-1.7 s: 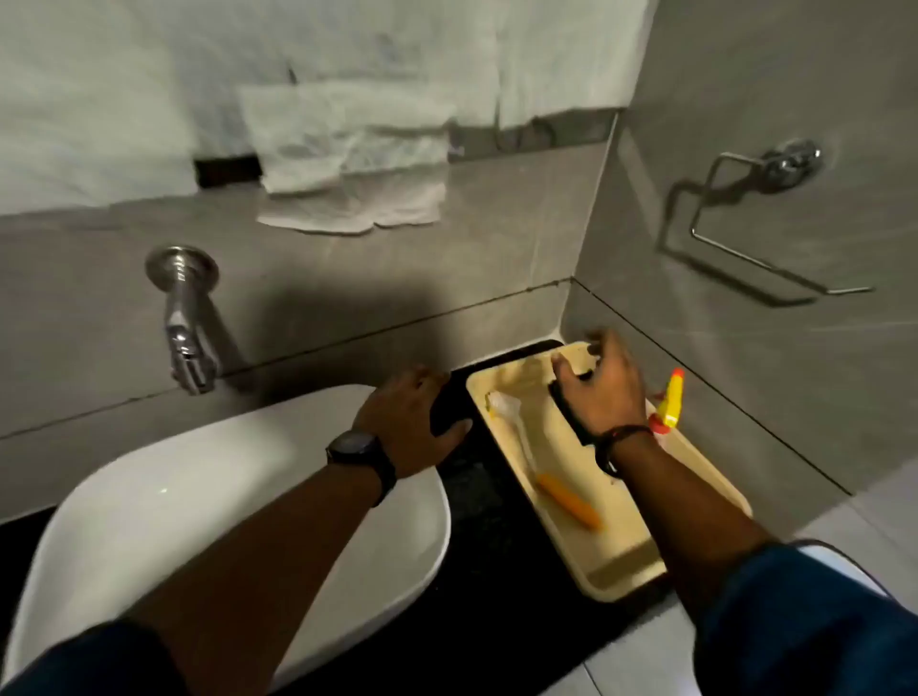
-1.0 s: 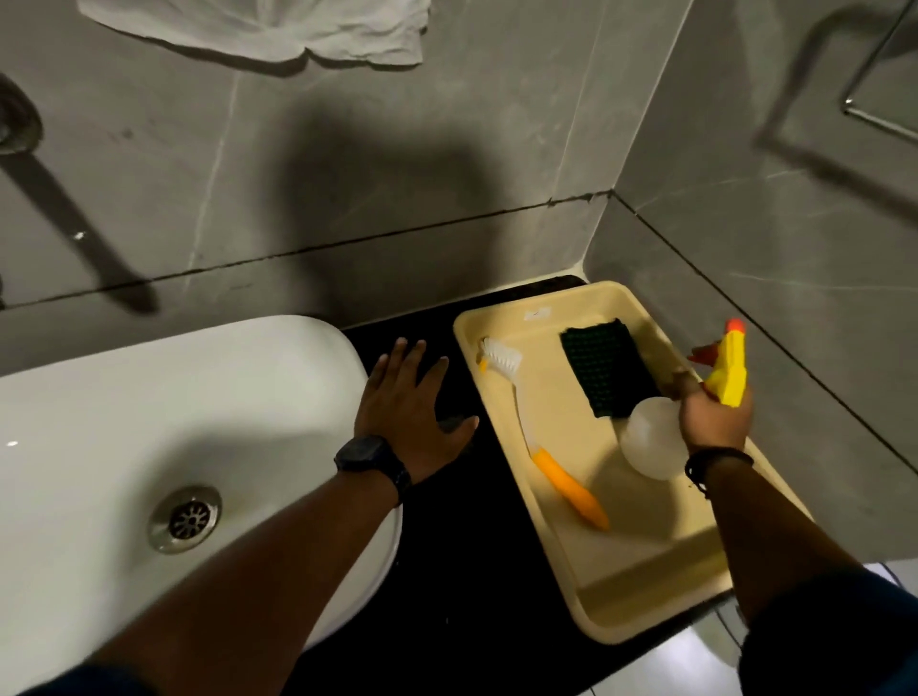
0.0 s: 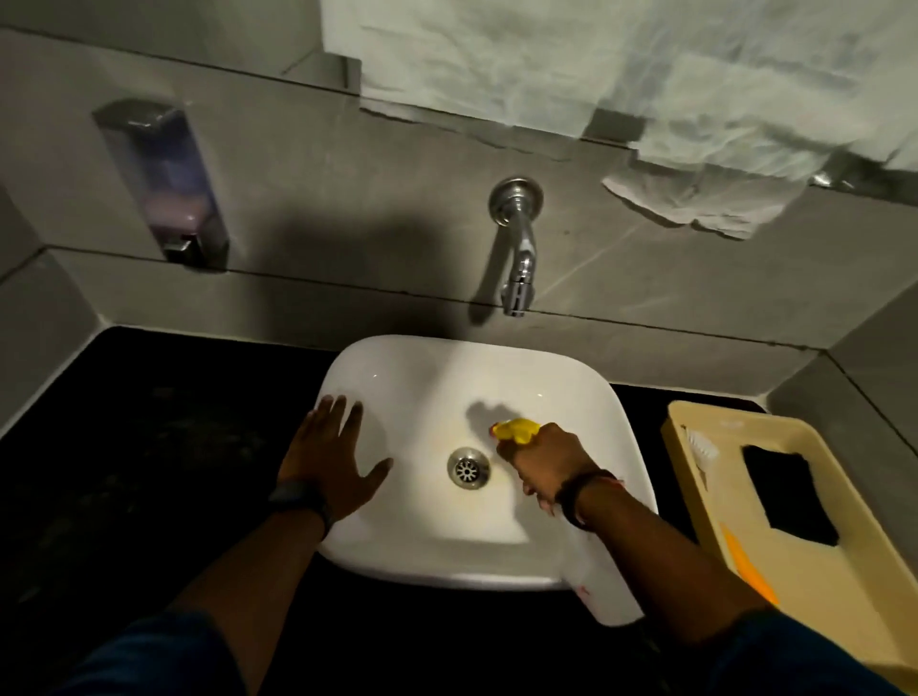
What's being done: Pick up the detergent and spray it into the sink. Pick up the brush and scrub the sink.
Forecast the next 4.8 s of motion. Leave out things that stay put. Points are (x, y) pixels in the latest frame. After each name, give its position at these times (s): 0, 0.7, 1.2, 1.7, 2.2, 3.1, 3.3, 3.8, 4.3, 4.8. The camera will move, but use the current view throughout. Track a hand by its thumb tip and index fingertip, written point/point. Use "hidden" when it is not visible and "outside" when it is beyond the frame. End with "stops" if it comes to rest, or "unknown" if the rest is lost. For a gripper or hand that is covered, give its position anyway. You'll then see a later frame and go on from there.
spray bottle with yellow and red trigger: (577, 538) (574, 526) (759, 489) (873, 571) (865, 572) (853, 567) stops
scrub brush with orange handle: (724, 525) (724, 525) (724, 525) (724, 525) (724, 525) (752, 460) (648, 453) (489, 457) (484, 466) (555, 483)
left hand: (390, 455)/(355, 397) (392, 458)/(362, 401) (561, 462)/(538, 413) (678, 460)/(656, 410) (663, 456)/(655, 407) (567, 458)/(543, 391) (433, 437)/(387, 385) (363, 449)/(323, 389) (363, 445)/(331, 388) (360, 442)/(333, 389)
right hand: (507, 439)/(507, 446) (503, 453)/(489, 448) (773, 411)/(763, 407) outside (914, 539)/outside (755, 461)/(772, 508) (648, 440)/(672, 486) (493, 443)/(519, 478) (476, 457)/(497, 482) (555, 476)/(581, 488)

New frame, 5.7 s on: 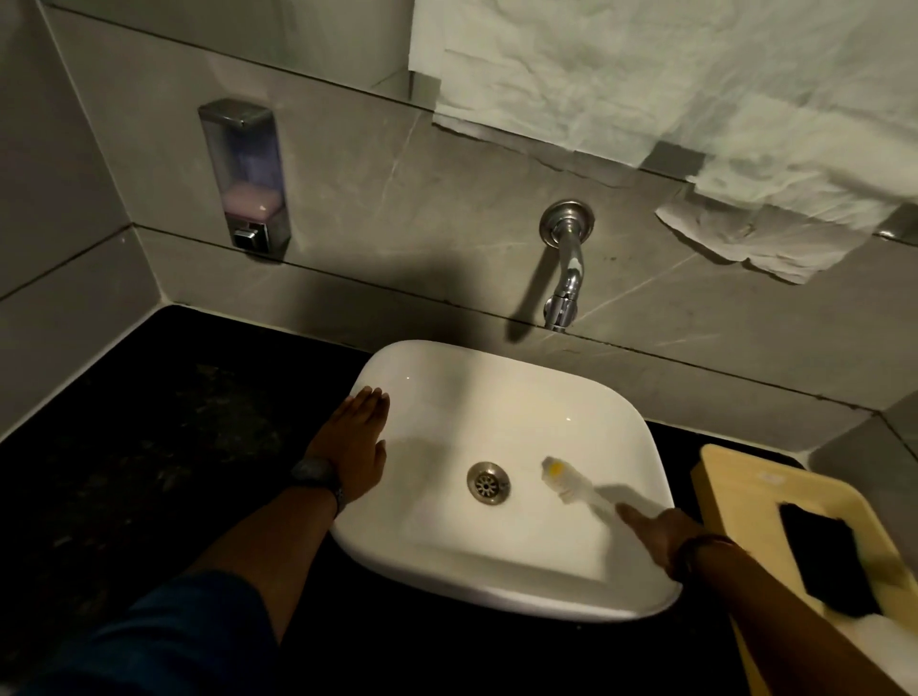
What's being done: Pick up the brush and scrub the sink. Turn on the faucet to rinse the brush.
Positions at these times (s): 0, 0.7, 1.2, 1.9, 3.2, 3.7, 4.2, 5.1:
scrub brush with orange handle: (617, 512) (626, 496) (516, 477) (525, 477) (627, 418) (644, 420) (665, 427) (680, 426)
left hand: (384, 437)/(384, 387) (386, 442)/(384, 387) (386, 441)/(383, 387) (440, 381)/(434, 366) (575, 305)/(564, 301) (574, 306)/(563, 302) (574, 307)/(562, 301) (573, 306)/(571, 242)
right hand: (599, 505)/(632, 549) (608, 491)/(641, 527) (499, 466)/(521, 496) (521, 466)/(557, 498) (621, 411)/(656, 464) (637, 407)/(682, 474) (656, 406)/(699, 475) (671, 435)/(719, 482)

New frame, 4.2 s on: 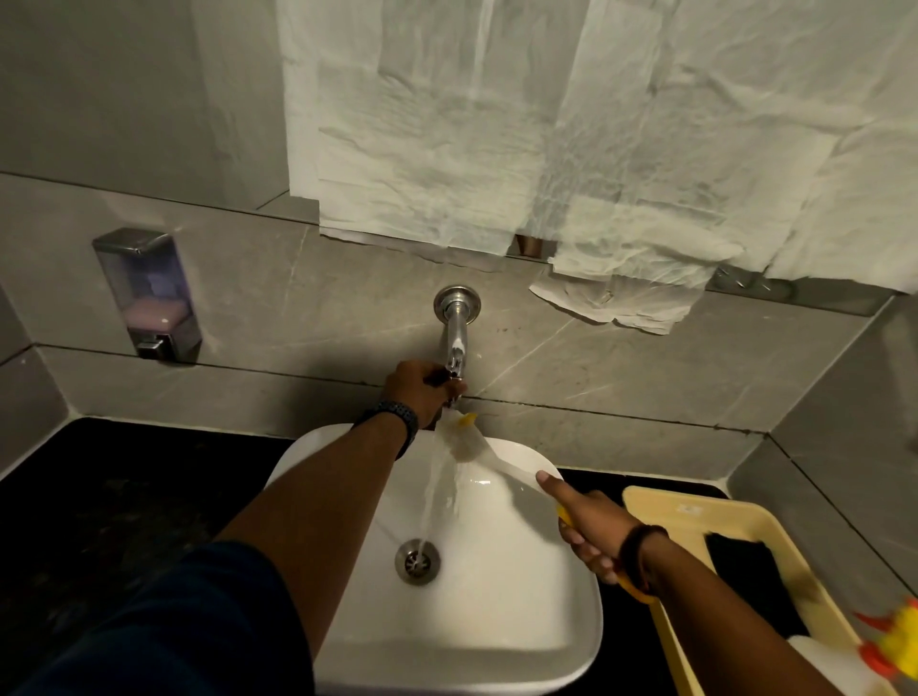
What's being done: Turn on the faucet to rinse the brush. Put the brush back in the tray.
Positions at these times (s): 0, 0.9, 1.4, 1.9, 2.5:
scrub brush with orange handle: (542, 489) (561, 485) (561, 490) (554, 519) (720, 597)
left hand: (464, 383)/(455, 378) (463, 381)/(453, 326) (464, 381)/(455, 327) (461, 380)/(453, 325) (619, 549)/(600, 481)
right hand: (536, 469)/(581, 531) (555, 494)/(607, 532) (555, 496)/(606, 528) (552, 514)/(608, 538) (715, 611)/(727, 630)

